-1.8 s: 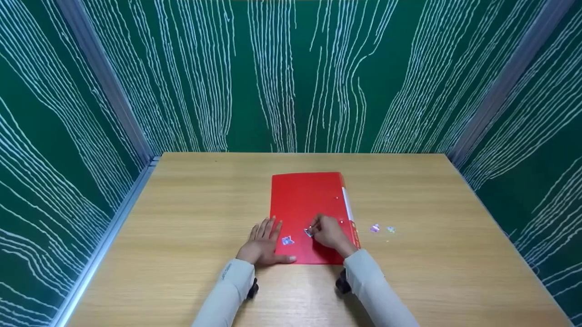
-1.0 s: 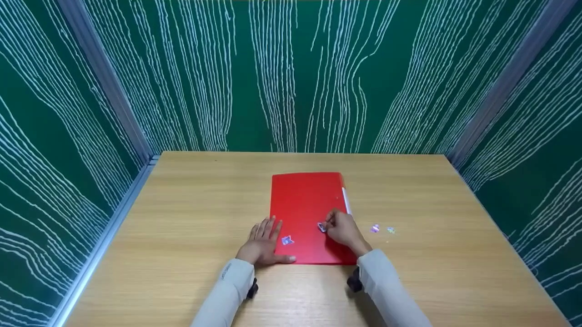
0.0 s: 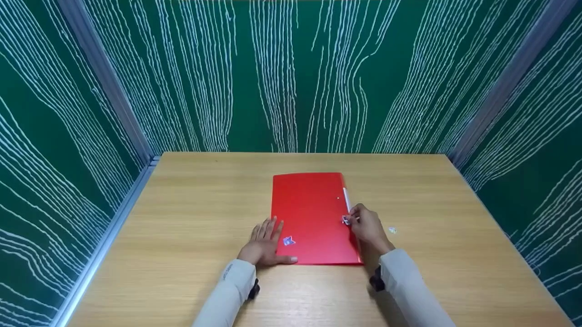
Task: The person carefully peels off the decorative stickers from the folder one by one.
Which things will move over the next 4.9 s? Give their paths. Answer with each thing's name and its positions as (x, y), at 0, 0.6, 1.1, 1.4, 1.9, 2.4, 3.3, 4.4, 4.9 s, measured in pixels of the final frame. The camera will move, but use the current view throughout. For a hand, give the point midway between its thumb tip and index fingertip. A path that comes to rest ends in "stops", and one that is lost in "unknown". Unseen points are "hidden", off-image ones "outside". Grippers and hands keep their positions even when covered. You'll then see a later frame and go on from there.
dark sticker with white border: (346, 220) (370, 217) (380, 219) (383, 220) stops
right hand: (361, 215) (381, 214) (394, 214) (396, 214) (397, 218) stops

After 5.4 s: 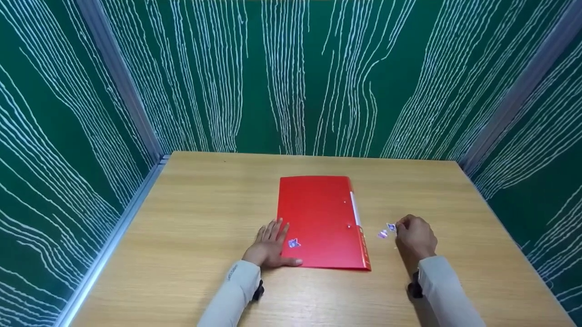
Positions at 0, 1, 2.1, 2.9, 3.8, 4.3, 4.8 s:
right hand: (410, 224) (391, 216) (369, 216) (342, 221) (320, 230) (314, 233) (307, 236)

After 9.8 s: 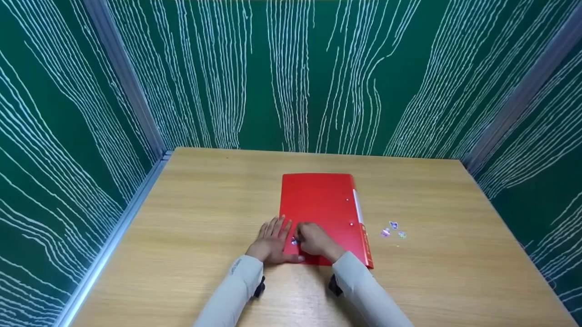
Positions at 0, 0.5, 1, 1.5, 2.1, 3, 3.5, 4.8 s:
blue and purple sticker: (295, 241) (296, 238) (300, 237) (309, 236) (329, 229) (362, 223) (379, 232) (398, 242)
right hand: (312, 238) (313, 238) (317, 234) (322, 230) (342, 224) (376, 219) (392, 227) (413, 241)

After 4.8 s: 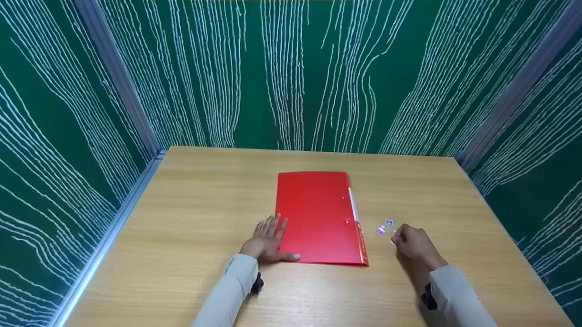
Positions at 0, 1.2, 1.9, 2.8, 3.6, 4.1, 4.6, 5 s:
left hand: (305, 235) (304, 235) (304, 227) (304, 220) (303, 224) (303, 221) stops
right hand: (408, 239) (409, 239) (410, 234) (370, 217) (368, 221) (369, 211) (366, 202) (358, 191)

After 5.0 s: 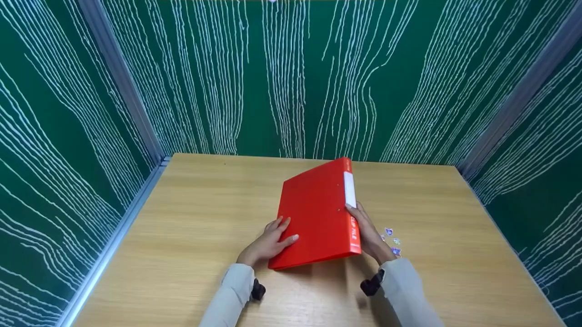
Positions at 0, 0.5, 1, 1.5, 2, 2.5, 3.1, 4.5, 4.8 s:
red clip file folder: (316, 213) (314, 209) (310, 207) (305, 201) (305, 194) (304, 191) (308, 200) (314, 220) (311, 226)
left hand: (306, 226) (308, 222) (322, 204) (324, 184) (325, 177) (322, 172) (310, 183) (298, 203) (294, 207)
right hand: (358, 200) (348, 200) (339, 201) (329, 196) (324, 187) (320, 190) (316, 198) (341, 227) (336, 235)

